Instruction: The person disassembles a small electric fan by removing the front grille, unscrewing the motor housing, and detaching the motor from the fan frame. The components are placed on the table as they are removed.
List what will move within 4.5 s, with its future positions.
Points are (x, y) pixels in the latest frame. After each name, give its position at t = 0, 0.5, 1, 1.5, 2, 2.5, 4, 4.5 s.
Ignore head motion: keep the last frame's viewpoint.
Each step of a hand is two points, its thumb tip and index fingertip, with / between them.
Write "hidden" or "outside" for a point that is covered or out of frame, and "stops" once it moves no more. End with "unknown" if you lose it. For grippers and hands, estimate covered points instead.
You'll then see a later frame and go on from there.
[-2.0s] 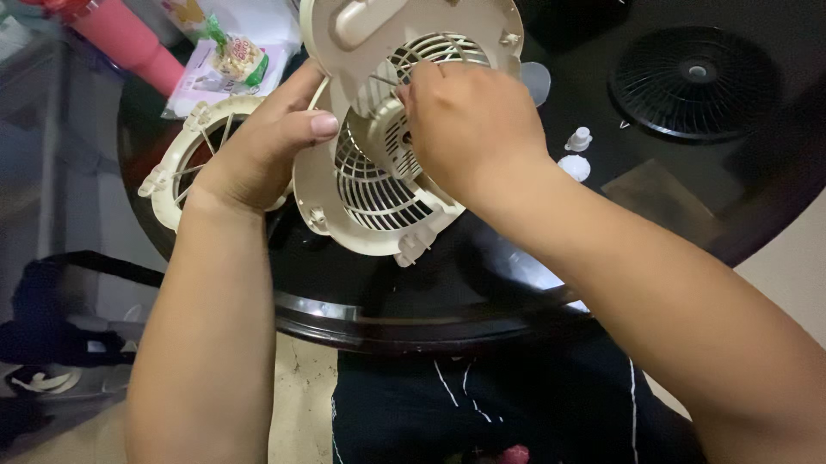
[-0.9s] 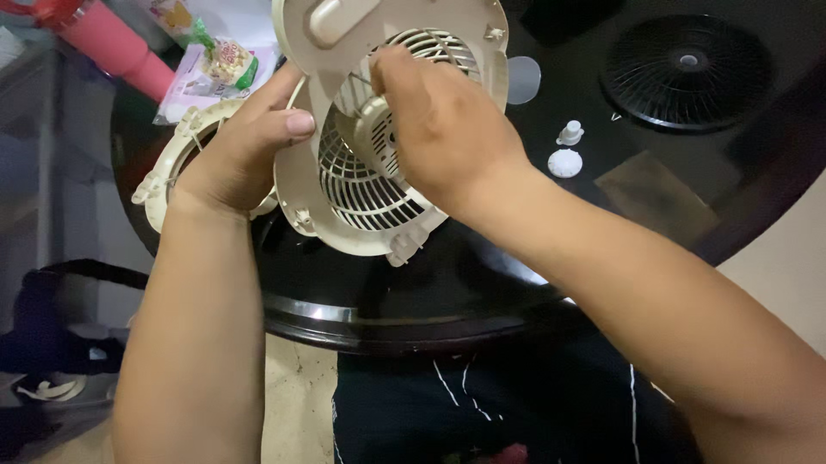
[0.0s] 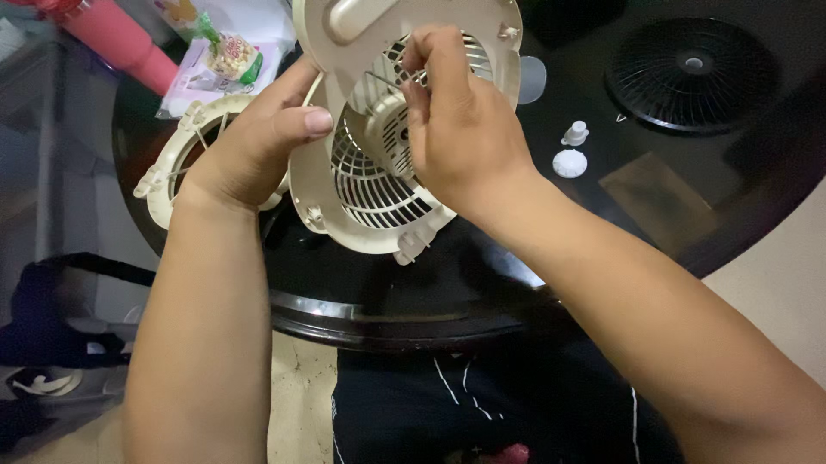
small screwdriver with dark blue handle: (403, 89) (407, 88) (417, 89) (409, 87) (415, 97) (412, 97) (424, 104) (436, 101)
left hand: (334, 126)/(353, 35) (331, 125)/(352, 36) (327, 123)/(354, 36) (328, 121)/(355, 34) (331, 129)/(354, 36) (323, 128)/(354, 39) (308, 258)/(303, 242) (422, 235)/(410, 203)
right hand: (408, 88)/(420, 55) (413, 84)/(425, 43) (421, 97)/(432, 49) (418, 80)/(427, 36) (430, 94)/(437, 60) (414, 104)/(432, 66) (427, 114)/(438, 76) (446, 104)/(454, 76)

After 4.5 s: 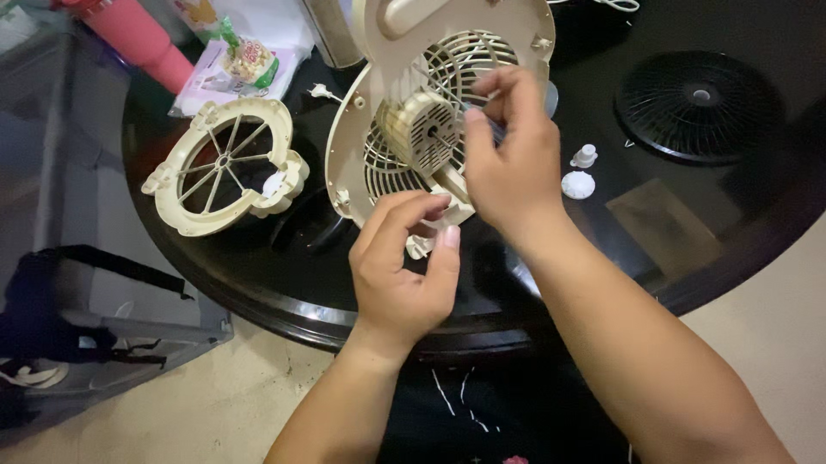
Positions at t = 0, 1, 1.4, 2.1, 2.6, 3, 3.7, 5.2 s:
cream fan housing with rear grille and motor: (436, 122) (441, 116) (444, 105) (440, 117) (444, 109) (444, 109) (436, 103) (440, 94)
small screwdriver with dark blue handle: (465, 111) (326, 75) (336, 58) (325, 102) (417, 245) (453, 229) (501, 162) (473, 141)
left hand: (449, 232)/(441, 201) (361, 68)/(346, 60) (368, 59)/(351, 47) (363, 83)/(330, 48) (425, 253)/(444, 244) (466, 228)/(476, 208) (442, 163)/(371, 125) (448, 144)/(387, 87)
right hand: (474, 114)/(485, 89) (412, 57)/(422, 58) (416, 35)/(424, 36) (459, 118)/(466, 124) (492, 237)/(497, 233) (475, 280)/(476, 267) (503, 169)/(504, 169) (481, 128)/(478, 153)

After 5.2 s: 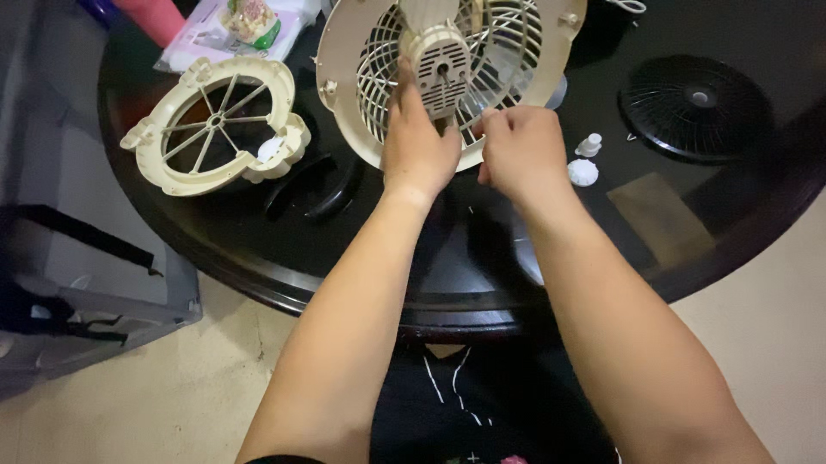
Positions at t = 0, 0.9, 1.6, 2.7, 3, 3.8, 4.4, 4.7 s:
cream fan housing with rear grille and motor: (449, 75) (446, 59) (443, 59) (448, 63) (449, 64) (453, 64) (451, 68) (463, 59)
small screwdriver with dark blue handle: (478, 124) (471, 111) (466, 114) (478, 105) (474, 105) (489, 100) (487, 98) (501, 89)
left hand: (450, 127)/(396, 63) (450, 122)/(392, 63) (447, 117)/(392, 63) (444, 123)/(399, 59) (446, 119)/(402, 52) (467, 89)/(482, 106) (451, 51)/(433, 62) outside
right hand: (487, 111)/(481, 137) (477, 95)/(479, 118) (477, 102)/(489, 116) (477, 90)/(478, 113) (477, 102)/(486, 104) (491, 106)/(494, 101) (493, 97)/(481, 99) (507, 83)/(487, 94)

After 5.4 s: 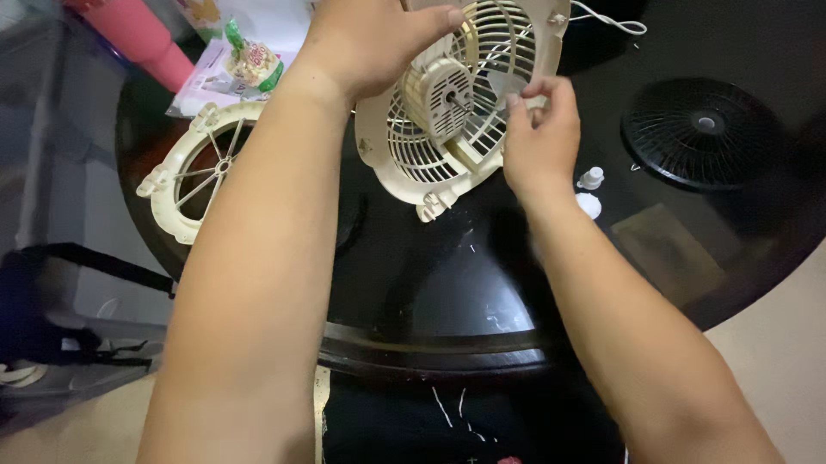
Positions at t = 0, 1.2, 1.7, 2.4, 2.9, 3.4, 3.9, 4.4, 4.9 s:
small screwdriver with dark blue handle: (506, 106) (499, 115) (502, 121) (505, 126) (504, 121) stops
left hand: (455, 18)/(426, 6) (457, 16)/(423, 20) (459, 20)/(425, 13) (459, 23)/(431, 12) (455, 23)/(427, 18) (463, 21)/(433, 5) (461, 24)/(436, 13) (459, 23)/(429, 16) (423, 17)/(414, 8)
right hand: (515, 101)/(529, 95) (507, 112)/(516, 134) (510, 117)/(517, 134) (507, 125)/(523, 121) (520, 120)/(539, 94) (520, 120)/(536, 89) (524, 111)/(537, 87) (513, 120)/(530, 91) (501, 125)/(514, 106)

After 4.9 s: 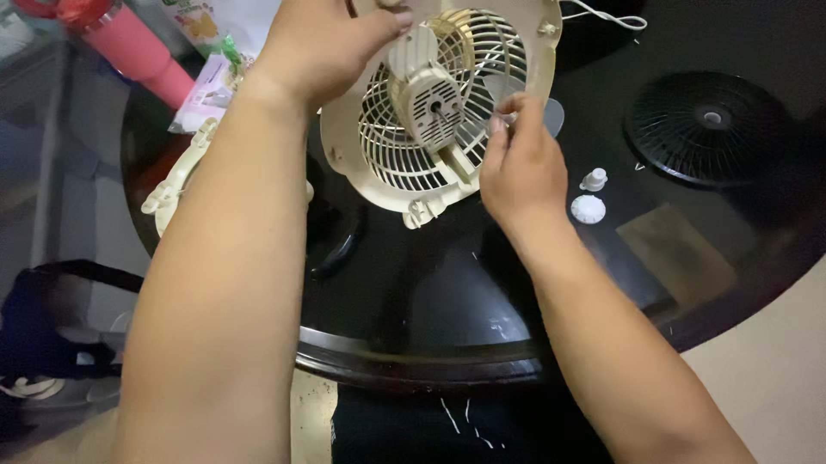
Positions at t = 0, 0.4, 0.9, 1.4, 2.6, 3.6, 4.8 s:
cream fan housing with rear grille and motor: (441, 101) (427, 118) (415, 120) (394, 151) (396, 149) stops
small screwdriver with dark blue handle: (493, 122) (500, 134) (545, 132) (478, 202) (425, 160) hidden hidden
left hand: (408, 18)/(400, 9) (354, 40)/(349, 12) (325, 58)/(326, 32) (291, 137)/(283, 112) (308, 178)/(278, 162) (309, 183)/(278, 173) (317, 188)/(274, 172)
right hand: (495, 125)/(507, 105) (496, 131)/(520, 111) (567, 124)/(560, 124) (482, 209)/(479, 193) (421, 156)/(459, 170) (452, 186)/(449, 173) (420, 180)/(445, 177)

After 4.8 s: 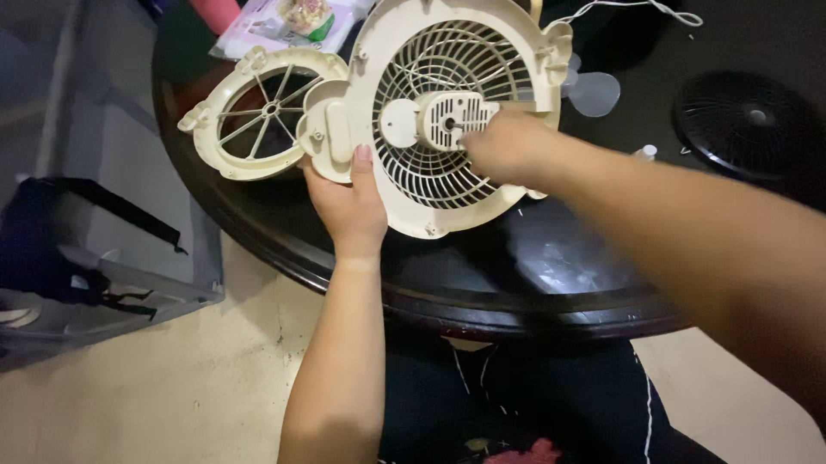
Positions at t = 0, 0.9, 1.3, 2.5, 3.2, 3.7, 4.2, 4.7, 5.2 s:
left hand: (362, 149)/(317, 127) (356, 153)/(321, 136) (351, 153)/(320, 138) (363, 156)/(337, 146) (368, 155)/(336, 143) (365, 157)/(333, 144) (367, 157)/(335, 145) (366, 159)/(334, 145) (375, 162)/(340, 149)
right hand: (464, 155)/(488, 156) (488, 149)/(500, 151) (477, 161)/(460, 133) (491, 130)/(486, 103) (490, 142)/(473, 119) (497, 148)/(473, 131) (493, 142)/(468, 117) (488, 140)/(469, 126) (482, 126)/(471, 102)

